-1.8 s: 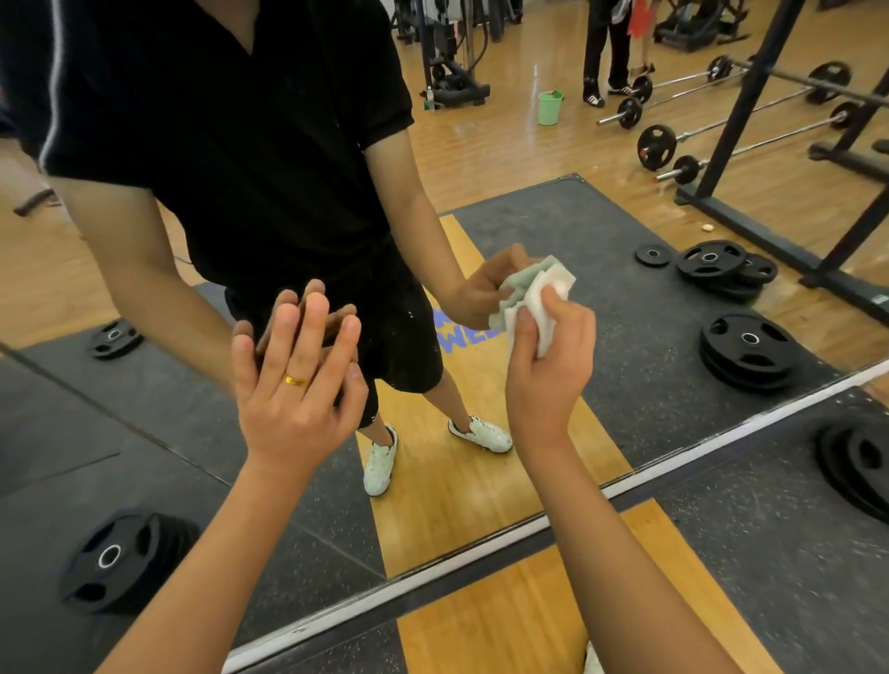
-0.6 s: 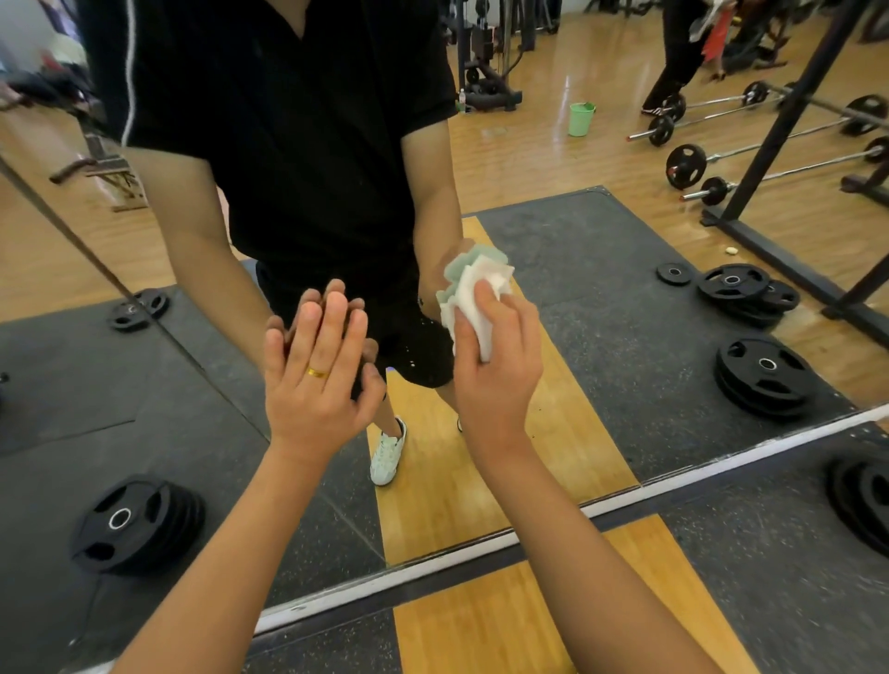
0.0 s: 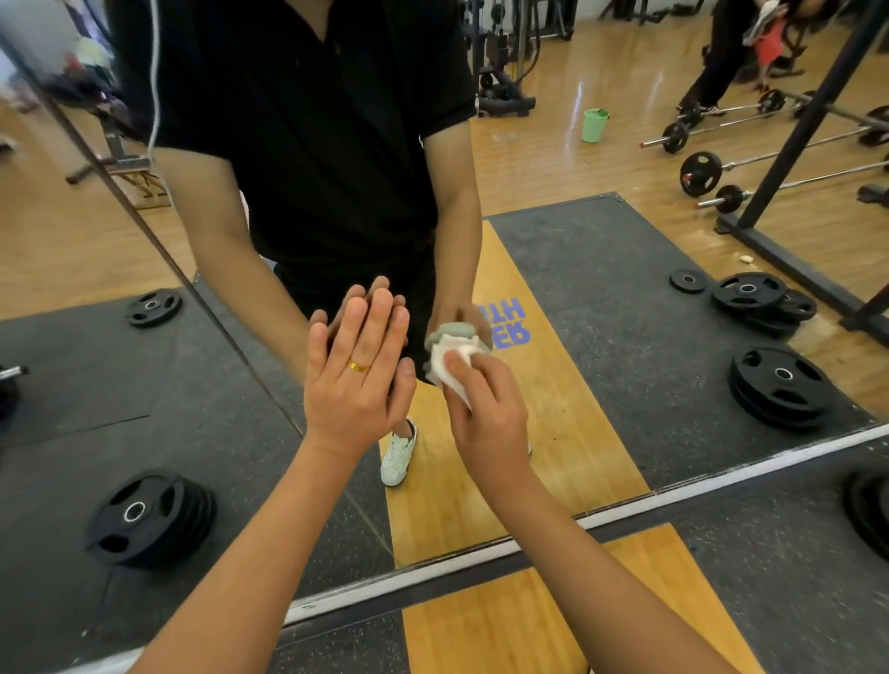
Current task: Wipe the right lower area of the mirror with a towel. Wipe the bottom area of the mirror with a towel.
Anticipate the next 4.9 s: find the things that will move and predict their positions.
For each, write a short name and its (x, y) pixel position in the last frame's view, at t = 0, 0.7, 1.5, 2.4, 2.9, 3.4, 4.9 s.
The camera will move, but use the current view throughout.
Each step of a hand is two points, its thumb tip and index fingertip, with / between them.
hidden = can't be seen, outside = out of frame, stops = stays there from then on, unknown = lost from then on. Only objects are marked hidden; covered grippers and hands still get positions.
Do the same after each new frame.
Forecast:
white towel: (454, 359) (466, 295) (418, 325) (433, 345) (425, 341) (396, 356) (309, 377)
left hand: (401, 351)/(390, 299) (391, 347)/(390, 300) (340, 366)/(358, 320) (428, 362)/(397, 340) (437, 348)/(404, 328) (404, 366)/(377, 359) (320, 378)/(280, 378)
right hand: (453, 370)/(455, 346) (464, 316)/(473, 293) (420, 341)/(428, 315) (497, 335)/(449, 313) (514, 316)/(464, 295) stops

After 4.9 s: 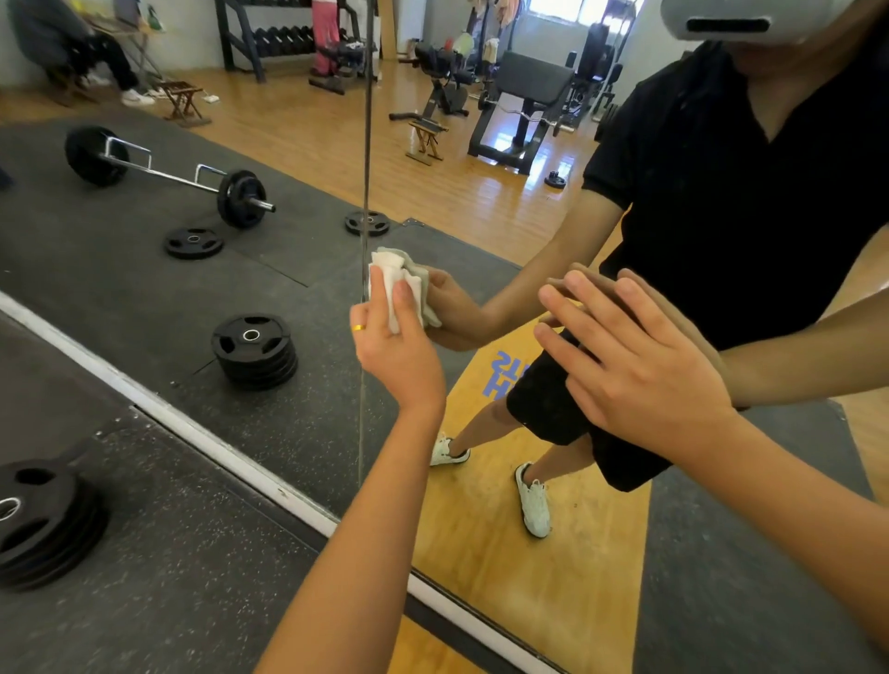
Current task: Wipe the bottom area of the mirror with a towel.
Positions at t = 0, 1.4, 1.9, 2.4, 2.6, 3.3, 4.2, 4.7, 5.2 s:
white towel: (393, 285) (419, 347) (547, 449) (558, 468) (543, 449) (586, 497) (649, 512) (663, 518) (657, 506)
left hand: (399, 290)/(376, 271) (425, 344)/(401, 328) (547, 439)/(519, 424) (563, 458)/(537, 441) (547, 445)/(526, 429) (592, 493)/(569, 476) (652, 507)/(626, 489) (660, 510)/(638, 494) (655, 504)/(627, 484)
right hand: (570, 350)/(553, 301) (576, 353)/(551, 304) (606, 395)/(595, 352) (608, 397)/(597, 355) (609, 399)/(597, 354) (609, 381)/(598, 356) (807, 475)/(763, 412) (818, 491)/(758, 418) (829, 505)/(761, 418)

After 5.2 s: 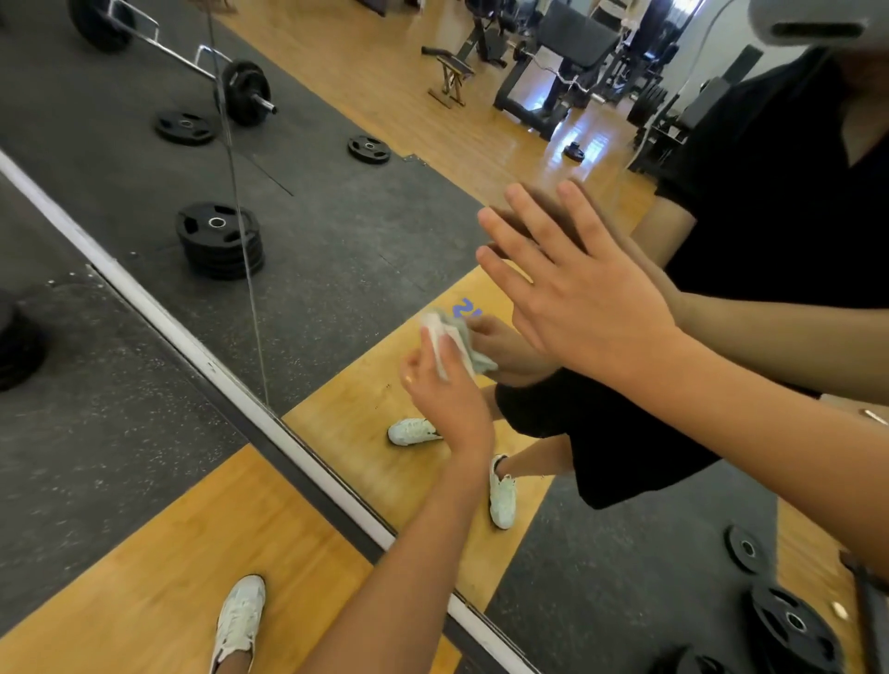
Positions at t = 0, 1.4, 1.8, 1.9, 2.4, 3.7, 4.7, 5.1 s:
white towel: (444, 343) (496, 417) (511, 400) (512, 400) (535, 406) (512, 446) (611, 471) (645, 471)
left hand: (438, 335)/(428, 324) (496, 419)/(477, 398) (518, 397)/(485, 378) (518, 400)/(488, 378) (540, 409)/(512, 383) (525, 441)/(505, 425) (617, 474)/(590, 447) (650, 479)/(633, 448)
right hand: (508, 292)/(497, 231) (520, 278)/(505, 234) (531, 314)/(516, 288) (581, 368)/(563, 332) (681, 423)/(656, 371) (679, 416)/(664, 377) (673, 422)/(661, 379) (683, 420)/(668, 383)

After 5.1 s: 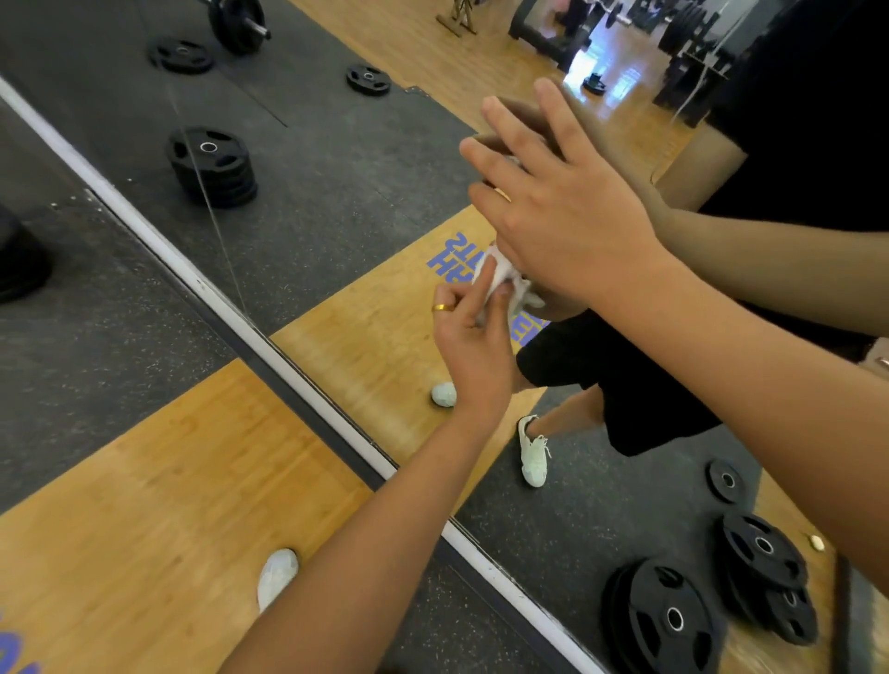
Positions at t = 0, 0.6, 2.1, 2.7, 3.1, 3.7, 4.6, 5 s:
white towel: (497, 281) (471, 312) (554, 352) (517, 369) (569, 390) (567, 408) (611, 447) (637, 422)
left hand: (502, 289)/(486, 258) (477, 312)/(456, 291) (556, 346)/(534, 331) (524, 360)/(505, 345) (575, 393)/(556, 368) (569, 404)/(552, 387) (615, 441)/(591, 425) (636, 419)/(610, 398)
right hand: (499, 196)/(503, 175) (502, 192)/(500, 175) (647, 296)/(643, 234) (667, 292)/(646, 239) (665, 282)/(650, 235) (669, 289)/(647, 246) (818, 402)/(785, 333) (790, 395)/(781, 333)

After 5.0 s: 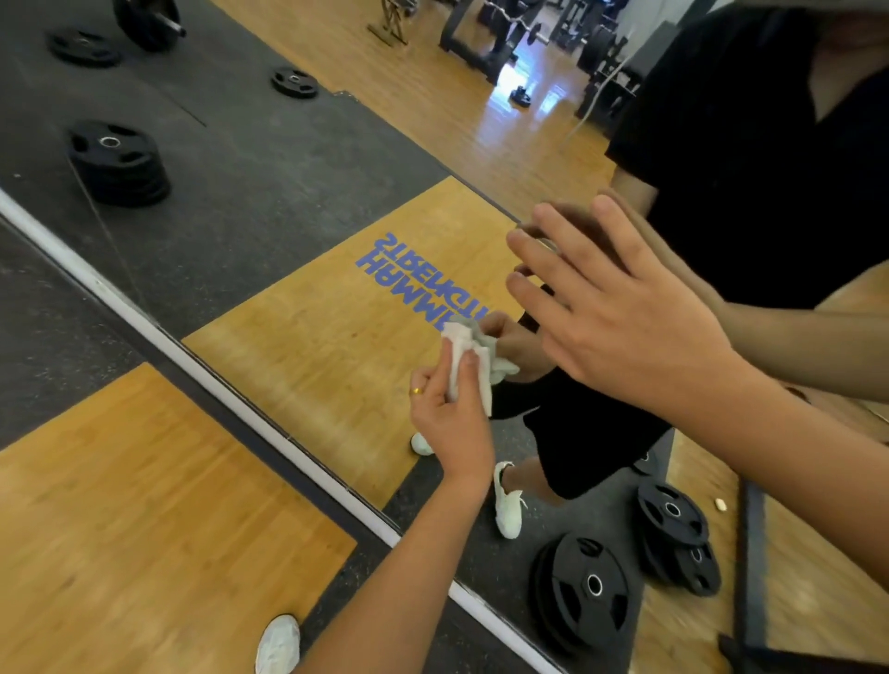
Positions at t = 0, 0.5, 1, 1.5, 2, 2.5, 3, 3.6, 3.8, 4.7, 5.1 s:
white towel: (467, 361) (455, 384) (478, 388) (525, 413) (545, 418) (533, 453) (599, 449) (577, 449) (537, 420) (543, 453) (649, 494)
left hand: (464, 358)/(445, 343) (456, 376)/(439, 362) (478, 384)/(458, 368) (521, 407)/(499, 390) (540, 419)/(518, 404) (531, 444)/(512, 435) (598, 448)/(574, 429) (579, 447)/(570, 435) (536, 416)/(539, 409) (550, 453)/(545, 452) (651, 489)/(638, 481)
right hand: (545, 308)/(534, 256) (545, 301)/(537, 262) (543, 306)/(538, 262) (549, 305)/(541, 267) (554, 311)/(546, 269) (628, 409)/(601, 334) (761, 431)/(746, 355) (775, 451)/(741, 363) (783, 452)/(746, 362) (772, 439)/(736, 361) (770, 439)/(737, 368)

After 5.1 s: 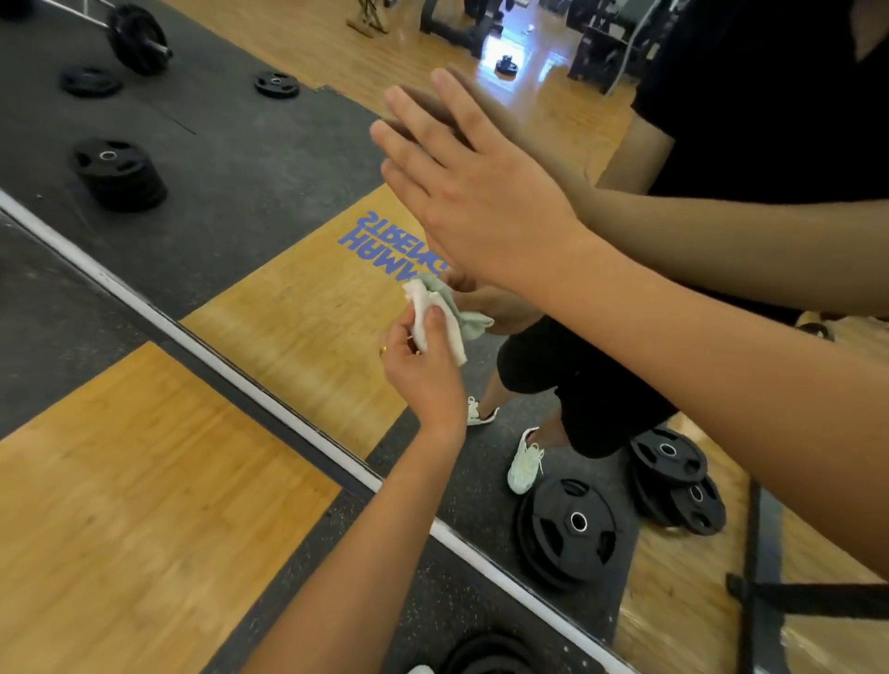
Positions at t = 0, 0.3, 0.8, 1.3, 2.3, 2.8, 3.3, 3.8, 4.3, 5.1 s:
white towel: (433, 318) (417, 326) (439, 346) (443, 363) (541, 404) (536, 405) (549, 411) (512, 382) (467, 362) (585, 421)
left hand: (428, 311)/(426, 310) (411, 318)/(407, 316) (437, 337)/(430, 331) (437, 355)/(440, 356) (536, 396)/(527, 387) (532, 399)/(527, 395) (544, 404)/(540, 399) (512, 372)/(513, 377) (467, 352)/(468, 364) (582, 417)/(569, 417)
right hand: (419, 198)/(395, 145) (419, 201)/(394, 144) (421, 198)/(398, 145) (424, 206)/(394, 143) (418, 211)/(383, 145) (588, 361)/(559, 299) (767, 426)/(751, 351) (773, 428)/(753, 350) (773, 430)/(753, 351) (777, 426)/(756, 359)

